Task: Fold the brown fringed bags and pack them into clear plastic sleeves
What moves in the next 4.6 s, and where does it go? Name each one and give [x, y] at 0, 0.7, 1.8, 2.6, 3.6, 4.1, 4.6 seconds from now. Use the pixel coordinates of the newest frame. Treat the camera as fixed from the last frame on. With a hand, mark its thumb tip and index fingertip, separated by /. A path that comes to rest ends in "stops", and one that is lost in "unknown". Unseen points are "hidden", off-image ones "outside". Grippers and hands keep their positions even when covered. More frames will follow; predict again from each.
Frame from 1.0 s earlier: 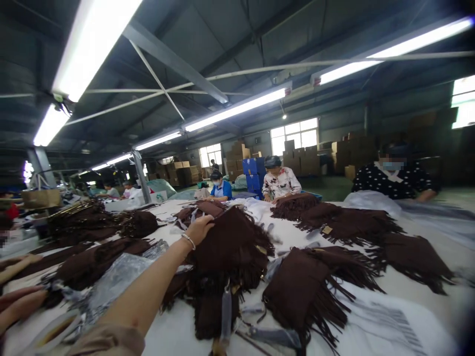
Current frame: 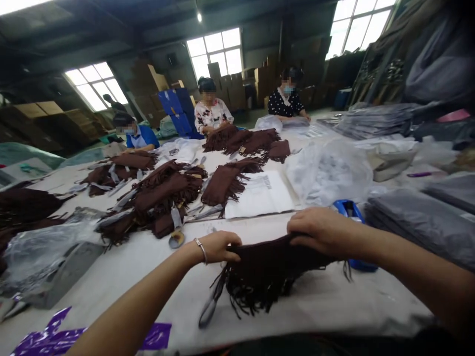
brown fringed bag with strap and tag: [269, 265] [257, 196] [287, 278] [277, 276] [285, 283] [286, 283] [279, 274]
left hand: [241, 262]/[241, 254] [212, 198]/[220, 192] [257, 279]/[258, 258] [232, 269]/[231, 269] [207, 346]/[209, 337] [209, 308]/[217, 300] [212, 263]/[208, 276]
right hand: [292, 240]/[298, 241] [289, 198]/[275, 193] [324, 267]/[316, 247] [283, 290]/[275, 268] [257, 320]/[232, 310] [258, 314]/[242, 296] [252, 316]/[239, 307]

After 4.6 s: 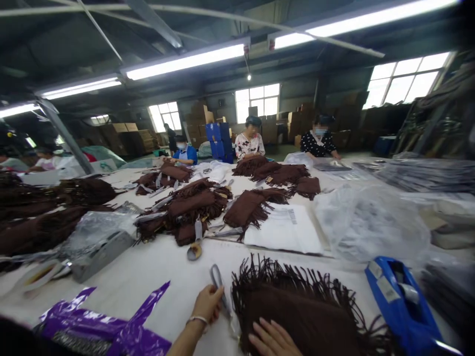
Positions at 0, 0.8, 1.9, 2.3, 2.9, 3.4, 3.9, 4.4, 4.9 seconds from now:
brown fringed bag with strap and tag: [301, 318] [304, 332] [304, 329] [306, 327] [308, 328] [307, 330] [300, 329] [291, 331] [289, 327]
left hand: [228, 280]/[221, 293] outside [236, 323]/[237, 310] [259, 328]/[257, 318] [237, 318]/[240, 323] outside/[235, 342] outside [250, 346]/[251, 347] [246, 351]/[248, 352]
right hand: outside/[250, 340] outside/[231, 342] outside [274, 353]/[260, 338] outside/[262, 331] outside/[266, 335] outside/[244, 346] [258, 347]/[252, 331] [257, 355]/outside

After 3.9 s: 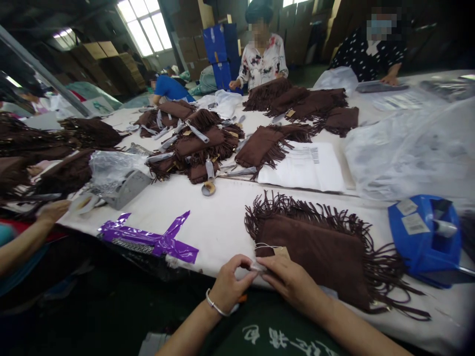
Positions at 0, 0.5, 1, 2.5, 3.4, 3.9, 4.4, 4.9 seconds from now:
brown fringed bag with strap and tag: [313, 254] [308, 257] [305, 254] [307, 252] [302, 243] stops
left hand: [255, 273]/[254, 268] [266, 265]/[266, 265] [261, 267]/[262, 266] [261, 251]/[261, 252] [256, 250]/[258, 252] stops
right hand: [269, 279]/[258, 262] [273, 266]/[266, 253] [271, 271]/[269, 273] [276, 258]/[272, 248] [260, 245]/[256, 234] [260, 247]/[255, 236] [261, 247]/[254, 237] [263, 252]/[255, 242]

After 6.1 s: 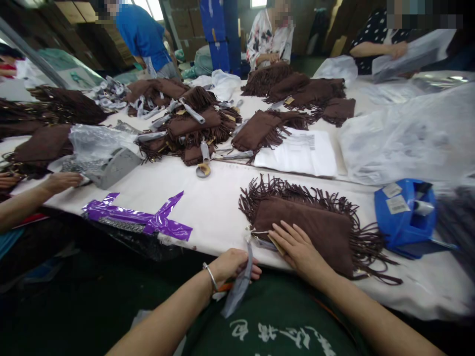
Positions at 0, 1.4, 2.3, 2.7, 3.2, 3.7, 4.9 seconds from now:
brown fringed bag with strap and tag: [306, 231] [308, 217] [312, 220] [317, 219] [318, 218] [321, 217] [300, 214]
left hand: [255, 254]/[258, 263] [262, 206]/[268, 211] [285, 222]/[288, 202] [312, 246]/[335, 234] [323, 243]/[353, 242] [321, 246]/[350, 247] [270, 175]/[278, 188]
right hand: [281, 251]/[269, 234] [292, 236]/[275, 223] [299, 257]/[285, 234] [355, 275]/[340, 257] [364, 252]/[340, 239] [375, 221]/[352, 211] [344, 194]/[328, 200]

